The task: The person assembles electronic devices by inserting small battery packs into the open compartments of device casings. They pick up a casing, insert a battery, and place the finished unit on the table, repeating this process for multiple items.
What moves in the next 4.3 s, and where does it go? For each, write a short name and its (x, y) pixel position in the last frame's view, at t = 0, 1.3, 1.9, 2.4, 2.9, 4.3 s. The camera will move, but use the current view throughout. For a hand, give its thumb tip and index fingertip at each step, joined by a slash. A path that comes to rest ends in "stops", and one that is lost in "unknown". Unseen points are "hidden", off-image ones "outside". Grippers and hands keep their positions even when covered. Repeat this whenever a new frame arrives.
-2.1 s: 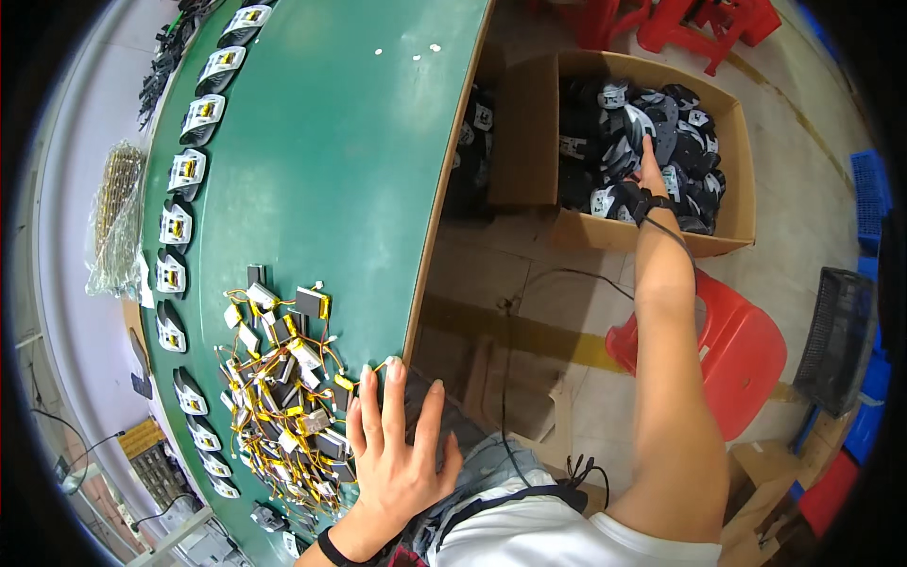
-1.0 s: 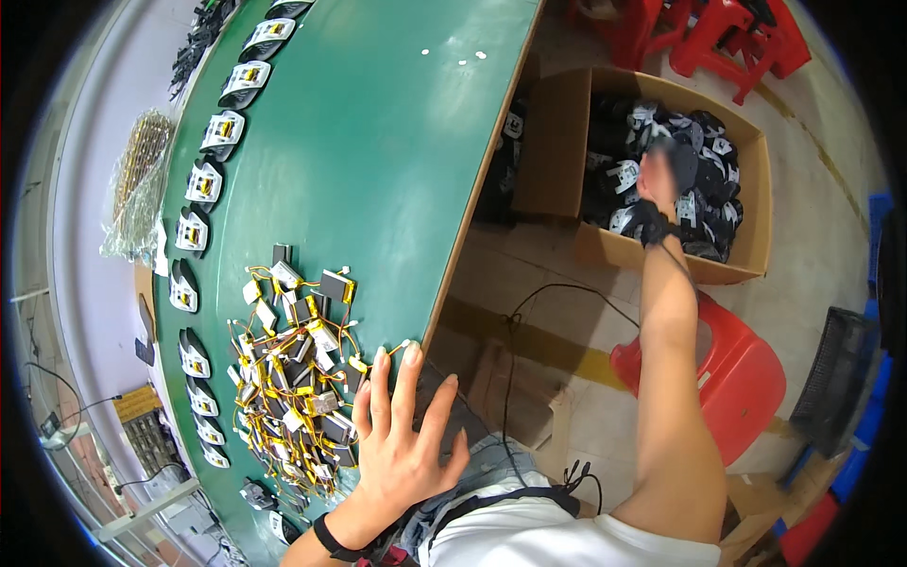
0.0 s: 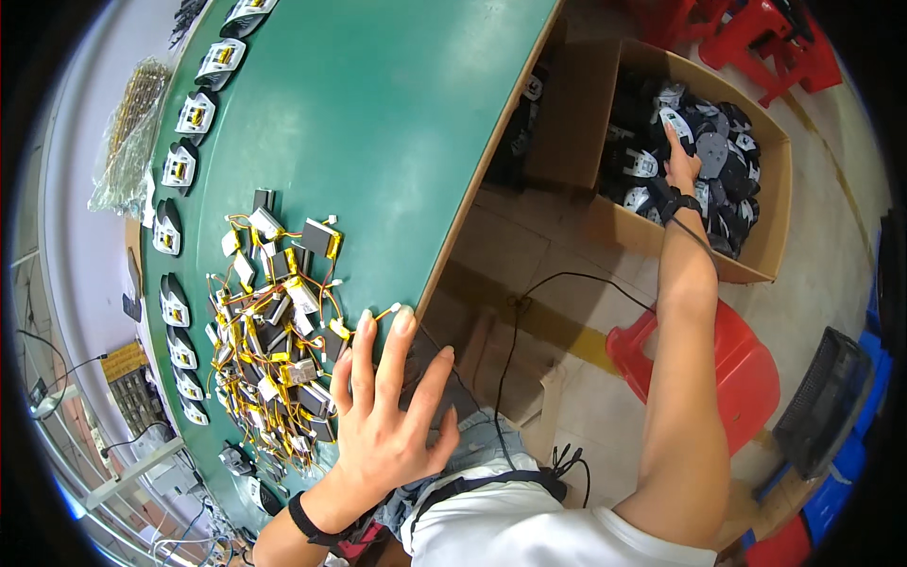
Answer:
black and silver mouse casing: (676, 128) (667, 142) (157, 375) (256, 512) (228, 519) (221, 494)
black and white mouse casing: hidden hidden (154, 342) (258, 520) (264, 504) (264, 504)
small battery pack with wires: hidden hidden (281, 498) (281, 498) (281, 498) (284, 479)
left hand: (438, 410)/(446, 357) (452, 393)/(454, 358) (489, 415)/(486, 392) (363, 526)/(353, 520) (255, 523)/(260, 507) (209, 501)/(206, 477)
right hand: (666, 127)/(678, 147) (653, 148)/(653, 137) (160, 433)/(131, 324) (250, 523)/(250, 507) (230, 530)/(214, 506) (279, 467)/(270, 458)

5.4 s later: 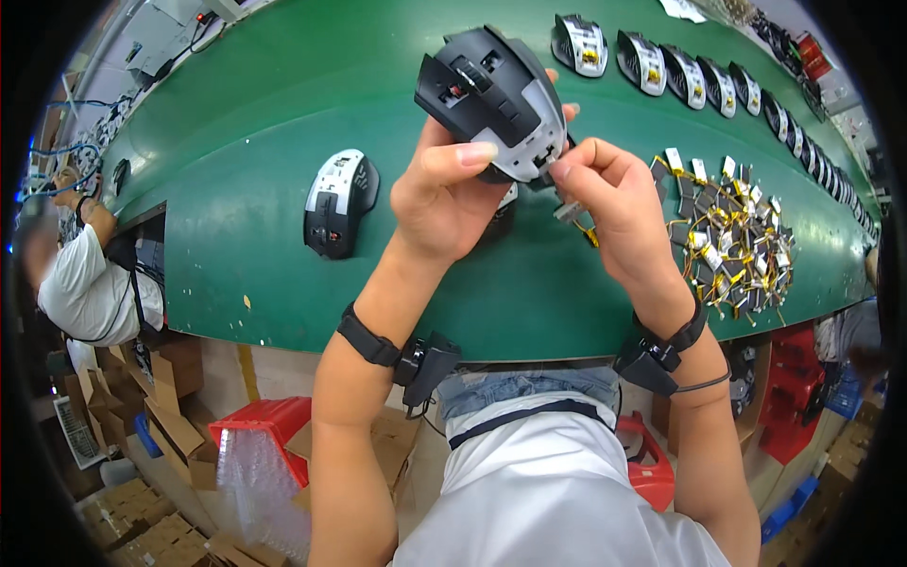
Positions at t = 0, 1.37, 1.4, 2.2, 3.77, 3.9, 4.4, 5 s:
black and silver mouse casing: (492, 106) (528, 124) (527, 125) (500, 132) (483, 130) (488, 135) (479, 136) (464, 129)
left hand: (485, 152)/(499, 40) (535, 182)/(525, 68) (535, 182)/(525, 71) (495, 169)/(479, 75) (455, 155)/(471, 78) (458, 162)/(471, 82) (452, 160)/(468, 84) (421, 131)/(460, 78)
right hand: (557, 166)/(560, 174) (554, 172)/(565, 186) (555, 172)/(566, 187) (517, 170)/(525, 173) (515, 178)/(505, 186) (517, 182)/(508, 190) stops

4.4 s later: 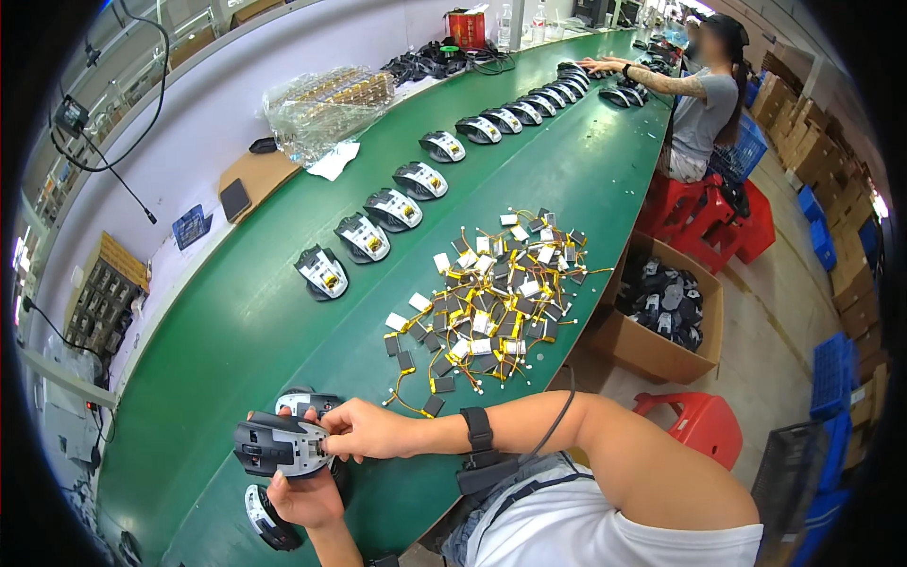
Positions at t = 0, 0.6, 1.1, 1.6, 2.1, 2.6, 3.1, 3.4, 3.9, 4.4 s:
black and silver mouse casing: (282, 447) (275, 446) (286, 441) (284, 441) (277, 442) (288, 442) (313, 436) (316, 418) (317, 408) (302, 434)
small battery pack with wires: hidden hidden (323, 391) (311, 440) hidden hidden hidden hidden hidden hidden
left hand: (278, 476)/(256, 418) (257, 470)/(251, 417) (259, 461)/(268, 417) (256, 459)/(272, 418) (250, 458)/(267, 420) (252, 451)/(274, 420) (277, 433)/(299, 401) (291, 412)/(301, 392) (298, 402)/(307, 383) (271, 436)/(287, 401)
right hand: (324, 447)/(328, 451) (322, 452)/(325, 451) (315, 399)/(314, 380) (315, 442)/(294, 430) (325, 457)/(296, 430) (332, 455)/(305, 446) (346, 458)/(339, 448) (361, 437)/(342, 433) (352, 417)/(351, 411) (342, 456)/(336, 447)

